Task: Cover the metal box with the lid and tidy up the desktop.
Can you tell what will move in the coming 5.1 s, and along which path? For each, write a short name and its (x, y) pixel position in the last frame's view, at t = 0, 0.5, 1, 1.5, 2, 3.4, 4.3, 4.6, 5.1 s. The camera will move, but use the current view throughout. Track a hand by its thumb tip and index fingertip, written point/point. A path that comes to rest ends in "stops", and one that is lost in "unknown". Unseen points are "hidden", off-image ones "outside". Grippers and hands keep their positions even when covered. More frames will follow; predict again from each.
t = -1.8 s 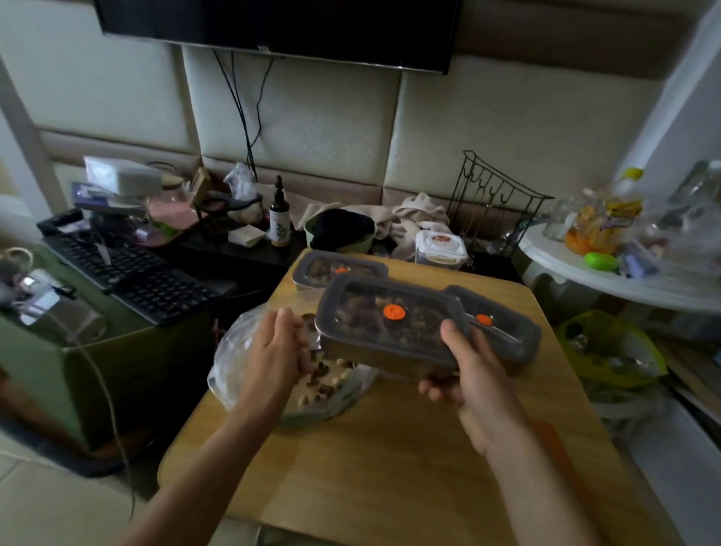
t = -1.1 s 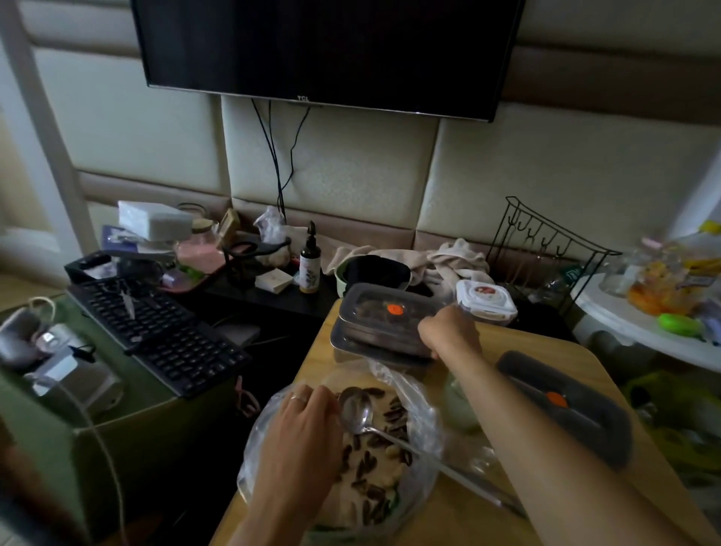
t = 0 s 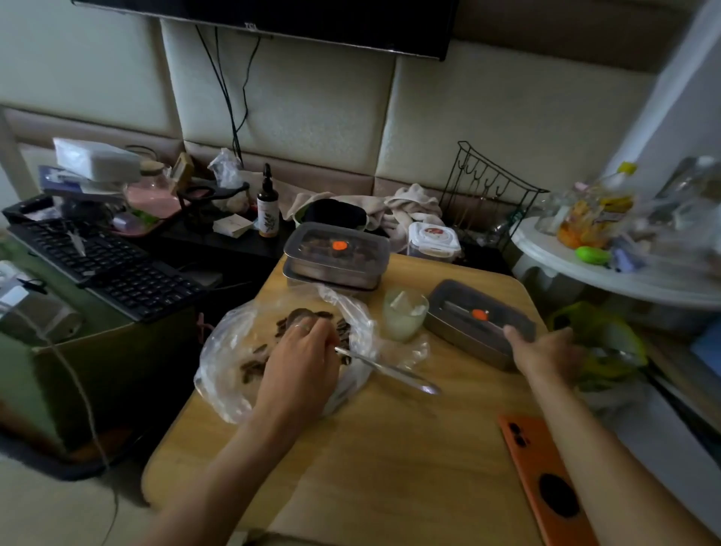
empty metal box: (477, 329) (505, 344) (425, 446) (424, 456) (424, 457) (412, 459) (397, 457) stops
gray lid with orange valve: (480, 316) (520, 337) (434, 447) (436, 451) (437, 454) (528, 339) (487, 355) stops
left hand: (330, 345)/(333, 345) (367, 353)/(375, 360) (387, 400)/(390, 402) (388, 404)/(401, 400) (388, 389)/(389, 398) (362, 421)/(380, 394) (339, 394)/(354, 382) (339, 393)/(353, 383) (339, 387)/(352, 379)
right hand: (508, 334)/(551, 341) (576, 377)/(569, 380) (507, 461)/(512, 481) (485, 414)/(501, 421) (485, 413)/(500, 432) (547, 371)/(559, 354) (406, 316)/(394, 303) (404, 321)/(398, 317) (402, 311)/(399, 307)

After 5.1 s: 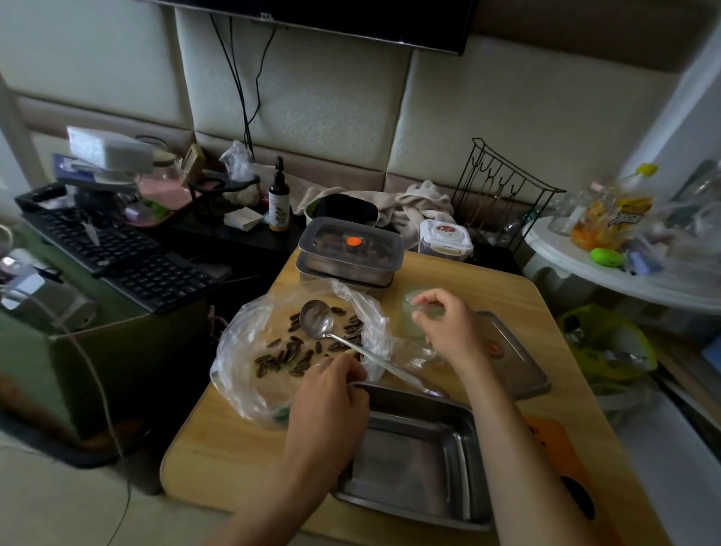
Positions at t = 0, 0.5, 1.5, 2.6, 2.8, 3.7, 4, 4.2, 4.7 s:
small clear plastic pouch: (424, 306) (418, 289) (306, 331) (332, 335) (333, 340) (309, 332) (308, 330) (318, 343) (320, 345)
left hand: (354, 382)/(367, 374) (356, 356)/(354, 339) (312, 335)/(311, 334) (306, 334)/(321, 357) (311, 336)/(325, 363) (310, 335)/(313, 342) (308, 328)/(322, 334) (308, 329)/(314, 339) (350, 379)/(322, 306)
right hand: (415, 308)/(413, 304) (440, 283)/(435, 283) (434, 329)/(433, 333) (361, 318)/(363, 319) (363, 300)/(342, 322) (316, 329)/(316, 332) (311, 343)/(320, 327) (331, 334)/(328, 333) (331, 336)/(336, 333)

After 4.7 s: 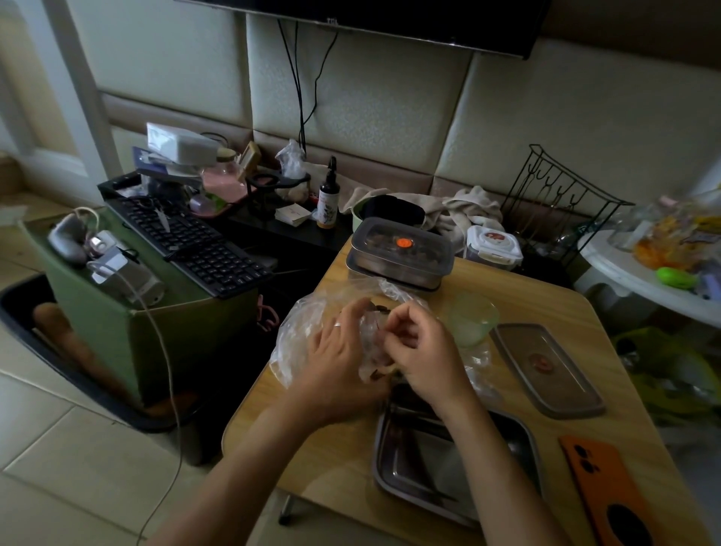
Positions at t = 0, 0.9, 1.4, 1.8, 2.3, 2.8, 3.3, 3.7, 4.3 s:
long metal spoon: (364, 310) (364, 310) (406, 348) (421, 327) (427, 321) (415, 334) (426, 333) (425, 340) (428, 334)
small clear plastic pouch: (374, 341) (363, 338) (362, 360) (363, 356) (301, 338) (311, 327) (314, 321) (309, 324) hidden
left hand: (400, 377)/(377, 304) (393, 359)/(381, 338) (382, 375)/(372, 360) (377, 370)/(370, 354) (324, 340)/(309, 334) (323, 318)/(325, 333) (315, 322)/(316, 327) (302, 342)/(304, 342) (361, 372)/(349, 370)
right hand: (382, 334)/(388, 331) (375, 334)/(357, 332) (448, 376)/(459, 379) (464, 331)/(468, 313) (453, 306)/(446, 316) (459, 312)/(437, 333) (475, 314)/(453, 335) (466, 323)/(447, 342) (473, 318)/(455, 335)

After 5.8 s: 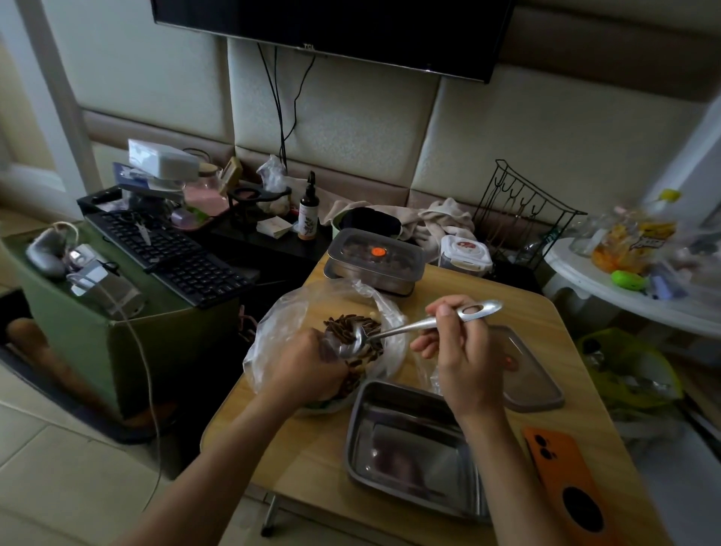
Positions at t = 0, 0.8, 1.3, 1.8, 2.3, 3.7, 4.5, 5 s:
long metal spoon: (413, 326) (381, 313) (380, 310) (421, 305) (398, 353) (414, 336) (406, 336) (417, 323)
small clear plastic pouch: (335, 349) (330, 331) (329, 327) (328, 330) (311, 356) hidden (322, 373) (323, 345)
left hand: (342, 363)/(332, 349) (353, 339)/(330, 330) (352, 329)/(328, 312) (346, 332)/(328, 317) (323, 353)/(308, 347) (322, 395)/(321, 380) (327, 389)/(320, 372) (338, 352)/(318, 332)
right hand: (444, 305)/(428, 313) (402, 308)/(388, 309) (401, 310)/(385, 308) (449, 292)/(444, 297) (444, 321)/(425, 350) (447, 310)/(439, 326) (437, 315)/(427, 323) (456, 299)/(441, 305)

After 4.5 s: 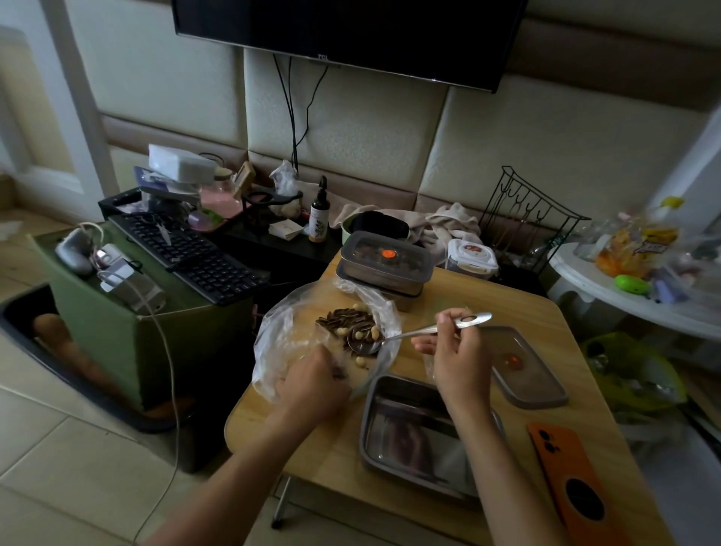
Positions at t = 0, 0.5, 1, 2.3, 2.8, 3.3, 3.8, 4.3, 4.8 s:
long metal spoon: (417, 332) (428, 319) (391, 308) (416, 301) (389, 317) (394, 318) (400, 313) (394, 305) (382, 297)
small clear plastic pouch: (336, 367) (337, 341) (344, 331) (341, 327) (310, 322) (321, 342) (324, 343) (335, 331) (332, 320)
left hand: (341, 382)/(334, 366) (352, 348)/(332, 329) (370, 333)/(349, 325) (363, 324)/(344, 318) (321, 318)/(312, 317) (337, 337)/(325, 333) (337, 342)/(319, 333) (346, 333)/(326, 328) (352, 321)/(331, 309)
right hand: (447, 313)/(437, 320) (465, 298)/(451, 303) (411, 303)/(400, 305) (449, 287)/(437, 287) (427, 301)/(412, 319) (428, 305)/(423, 316) (424, 299)/(418, 303) (419, 286)/(410, 293) (405, 293)/(395, 294)

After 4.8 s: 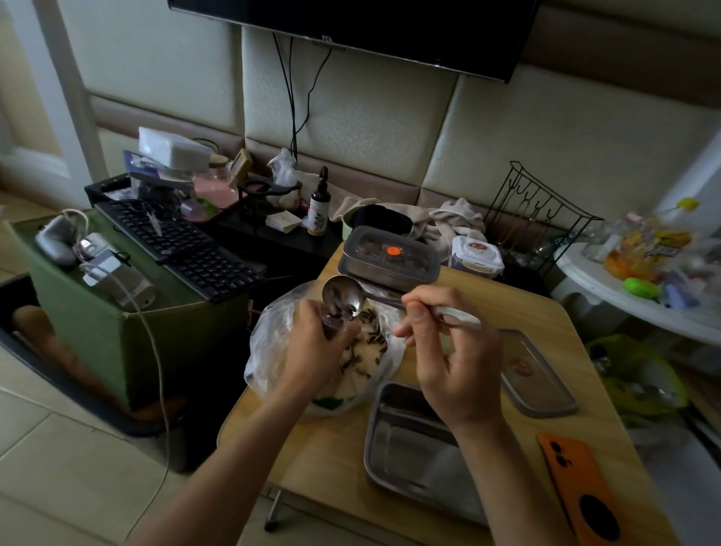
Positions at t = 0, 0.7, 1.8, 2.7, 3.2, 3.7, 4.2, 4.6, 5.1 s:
long metal spoon: (394, 303) (419, 307) (413, 323) (397, 312) (397, 317) (414, 305) (406, 346) (436, 345) (426, 342)
small clear plastic pouch: (335, 322) (333, 332) (332, 338) (339, 331) (338, 332) (338, 332) (324, 339) (329, 341) (331, 341)
left hand: (356, 324)/(333, 310) (342, 330)/(324, 318) (344, 339)/(328, 331) (357, 333)/(341, 327) (363, 332)/(339, 323) (363, 335)/(342, 323) (337, 332)/(322, 334) (337, 336)/(322, 334) (341, 340)/(324, 334)
right hand: (421, 300)/(409, 299) (460, 292)/(449, 300) (438, 312)/(435, 315) (421, 305)/(412, 309) (419, 314)/(408, 316) (445, 301)/(428, 306) (447, 323)/(433, 337) (476, 320)/(467, 335) (446, 325)/(440, 333)

